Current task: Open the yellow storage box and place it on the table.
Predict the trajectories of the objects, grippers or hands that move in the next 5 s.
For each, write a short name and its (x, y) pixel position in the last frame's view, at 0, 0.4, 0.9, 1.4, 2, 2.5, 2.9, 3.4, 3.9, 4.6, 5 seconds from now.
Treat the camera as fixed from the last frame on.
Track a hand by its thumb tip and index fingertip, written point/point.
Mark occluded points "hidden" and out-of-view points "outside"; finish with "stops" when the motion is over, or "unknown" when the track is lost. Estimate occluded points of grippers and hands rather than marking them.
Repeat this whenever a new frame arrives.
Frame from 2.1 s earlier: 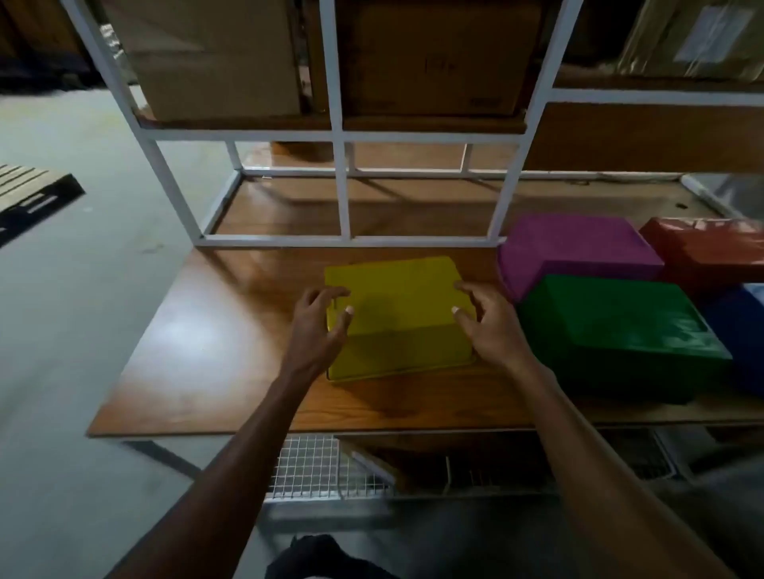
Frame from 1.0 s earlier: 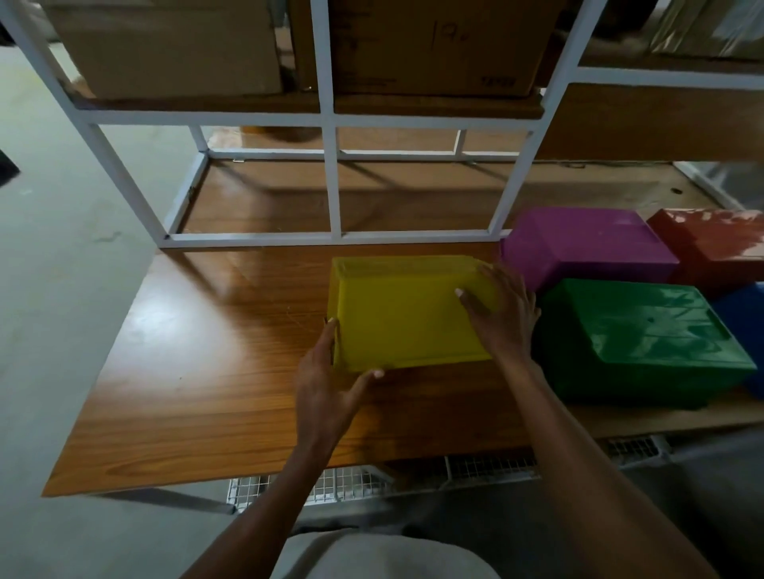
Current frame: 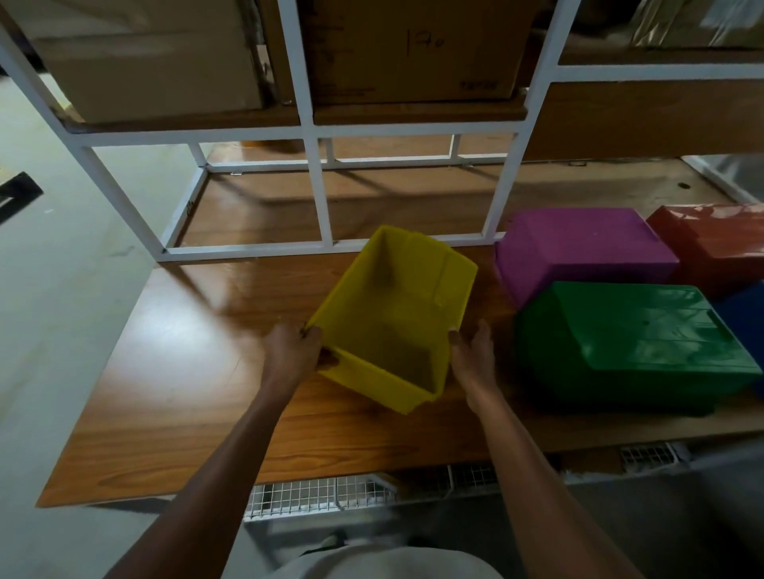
yellow storage box: (394, 319) (397, 330) (389, 334) (267, 318) (167, 313) (171, 313) (169, 313) (167, 317) (172, 318) stops
left hand: (312, 331)/(319, 348) (331, 332)/(328, 365) (328, 317)/(343, 315) (176, 307)/(198, 290) (42, 309)/(71, 294) (46, 310)/(73, 294) (44, 311)/(68, 296) (37, 314)/(62, 298) stops
right hand: (450, 327)/(477, 321) (460, 330)/(454, 321) (459, 320)/(455, 308) (314, 306)/(309, 296) (188, 300)/(198, 289) (184, 296)/(195, 284) (184, 296)/(197, 283) (181, 300)/(195, 287) stops

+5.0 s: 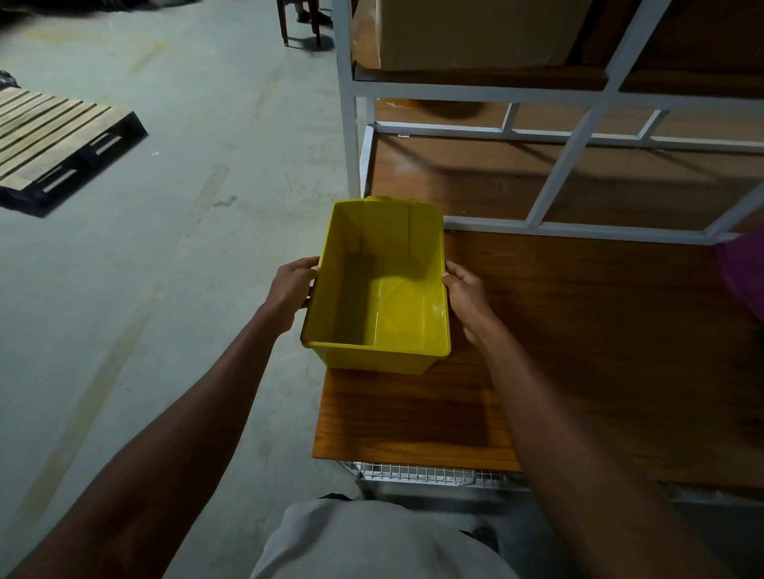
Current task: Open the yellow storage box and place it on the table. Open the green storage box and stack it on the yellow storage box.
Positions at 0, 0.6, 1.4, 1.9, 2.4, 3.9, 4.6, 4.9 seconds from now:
green storage box: outside outside outside outside outside outside (729, 380) (719, 379)
left hand: (312, 272)/(326, 259) (346, 239)/(347, 227) outside outside outside outside outside outside
right hand: (446, 276)/(447, 264) (480, 278)/(484, 262) outside outside outside outside outside outside

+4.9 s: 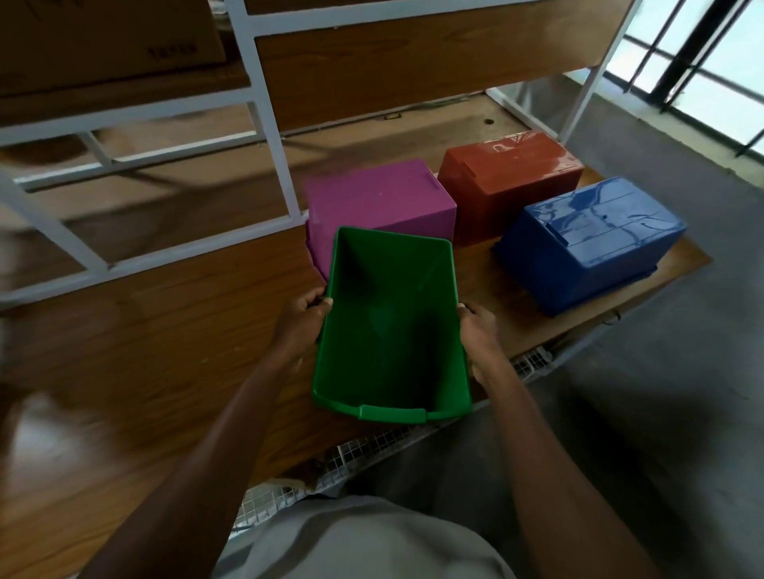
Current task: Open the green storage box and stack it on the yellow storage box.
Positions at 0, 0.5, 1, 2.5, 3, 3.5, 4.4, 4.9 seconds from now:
green storage box: (392, 326) (325, 357) (135, 454) outside outside outside outside outside
left hand: (328, 299)/(337, 288) (234, 369)/(242, 349) outside outside outside outside outside outside
right hand: (459, 308)/(443, 305) (387, 313)/(378, 304) (192, 385)/(179, 383) outside outside outside outside outside

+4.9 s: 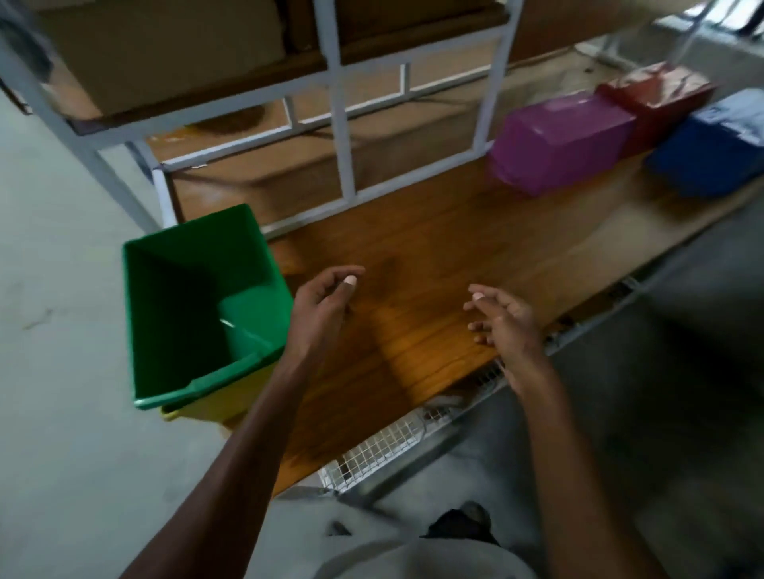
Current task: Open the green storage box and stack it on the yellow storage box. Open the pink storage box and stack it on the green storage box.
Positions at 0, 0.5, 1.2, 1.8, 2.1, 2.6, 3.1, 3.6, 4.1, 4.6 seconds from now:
pink storage box: (561, 143) (561, 143) (561, 143) (524, 159) (522, 162) (544, 162) (539, 172) (542, 171) (536, 186) (525, 224)
left hand: (347, 277)/(361, 269) (550, 288)/(562, 282) (586, 197)/(592, 194) (577, 152)/(550, 151) (588, 150)/(555, 146) (615, 123)/(599, 102) (594, 100)/(591, 85) (609, 114)/(573, 111) (597, 162)/(568, 150) (621, 202)/(593, 192)
right hand: (479, 295)/(469, 289) (661, 300)/(648, 295) (687, 200)/(680, 197) (633, 131)/(625, 125) (632, 134)/(621, 126) (662, 83)/(652, 73) (655, 103)/(637, 95) (656, 112)/(651, 127) (650, 148)/(638, 143) (627, 154)/(604, 154)

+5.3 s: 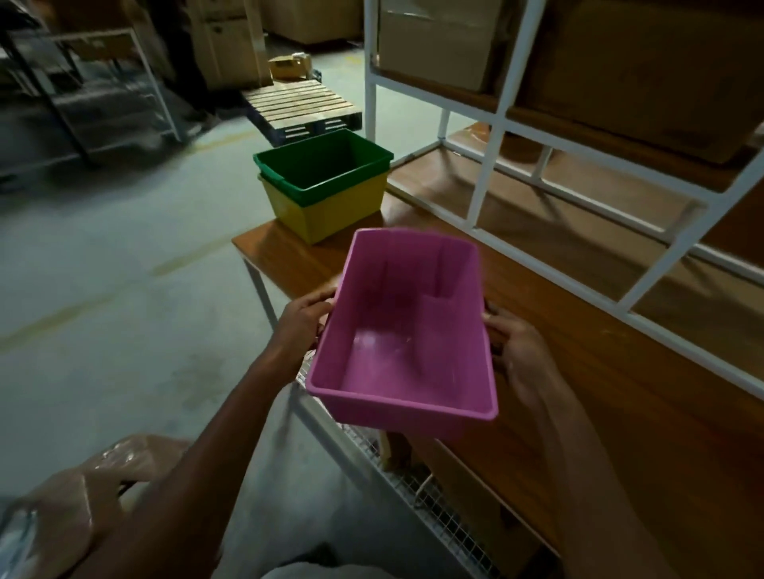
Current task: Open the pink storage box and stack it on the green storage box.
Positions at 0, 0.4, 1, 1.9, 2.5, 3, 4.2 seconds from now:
pink storage box: (406, 331) (329, 228) (299, 125) (301, 112) (304, 132) (305, 137) (277, 111)
left hand: (331, 303)/(345, 291) (258, 202)/(278, 193) (253, 101)/(271, 98) (284, 96)/(302, 96) (287, 123)/(304, 122) (287, 129)/(304, 128) (271, 116)/(283, 119)
right hand: (482, 315)/(478, 297) (404, 209)/(387, 205) (355, 111)/(341, 113) (345, 111)/(340, 116) (340, 131)/(336, 136) (337, 138)/(337, 145) (306, 152)/(325, 152)

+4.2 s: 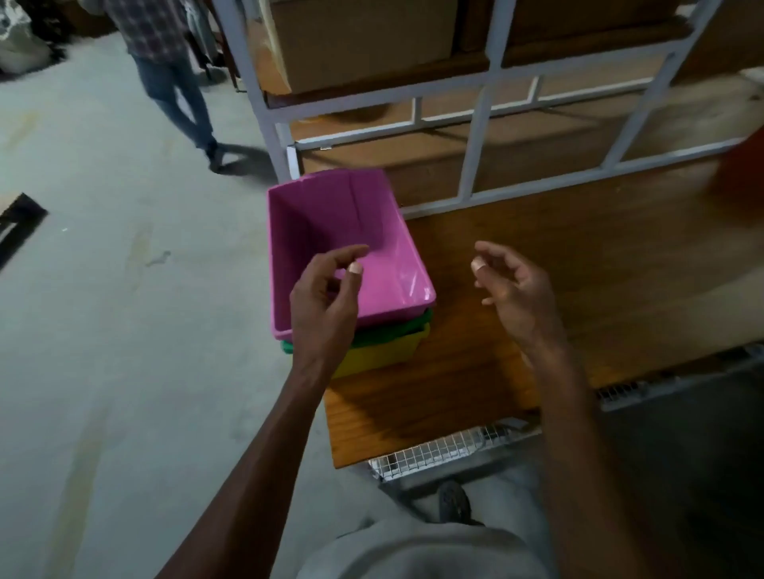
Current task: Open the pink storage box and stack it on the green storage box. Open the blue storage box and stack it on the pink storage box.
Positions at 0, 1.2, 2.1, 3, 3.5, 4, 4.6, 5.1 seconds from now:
left hand: (355, 264)/(364, 252) outside outside outside outside outside outside outside
right hand: (479, 259)/(477, 239) outside outside outside outside outside outside outside

